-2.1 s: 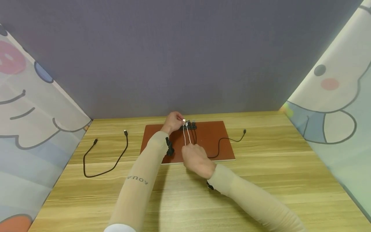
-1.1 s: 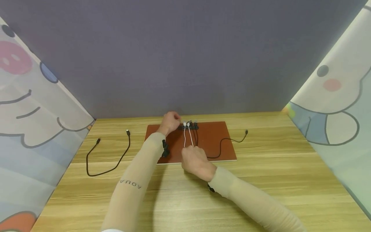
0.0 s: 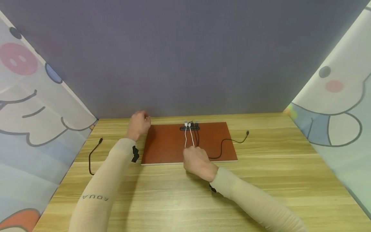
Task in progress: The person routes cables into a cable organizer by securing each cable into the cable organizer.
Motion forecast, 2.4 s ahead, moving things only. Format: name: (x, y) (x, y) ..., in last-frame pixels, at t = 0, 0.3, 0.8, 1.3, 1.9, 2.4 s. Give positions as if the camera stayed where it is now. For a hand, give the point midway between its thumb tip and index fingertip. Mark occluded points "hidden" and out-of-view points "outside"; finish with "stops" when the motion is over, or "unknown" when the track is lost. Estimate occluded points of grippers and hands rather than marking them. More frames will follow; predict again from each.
black USB cable: (93, 174) (93, 174) (126, 151) (125, 152) (128, 157) (143, 157)
left hand: (145, 118) (130, 120) (126, 133) (133, 130) (147, 125) (165, 120)
right hand: (189, 164) (189, 164) (189, 164) (187, 164) (178, 155) (166, 146)

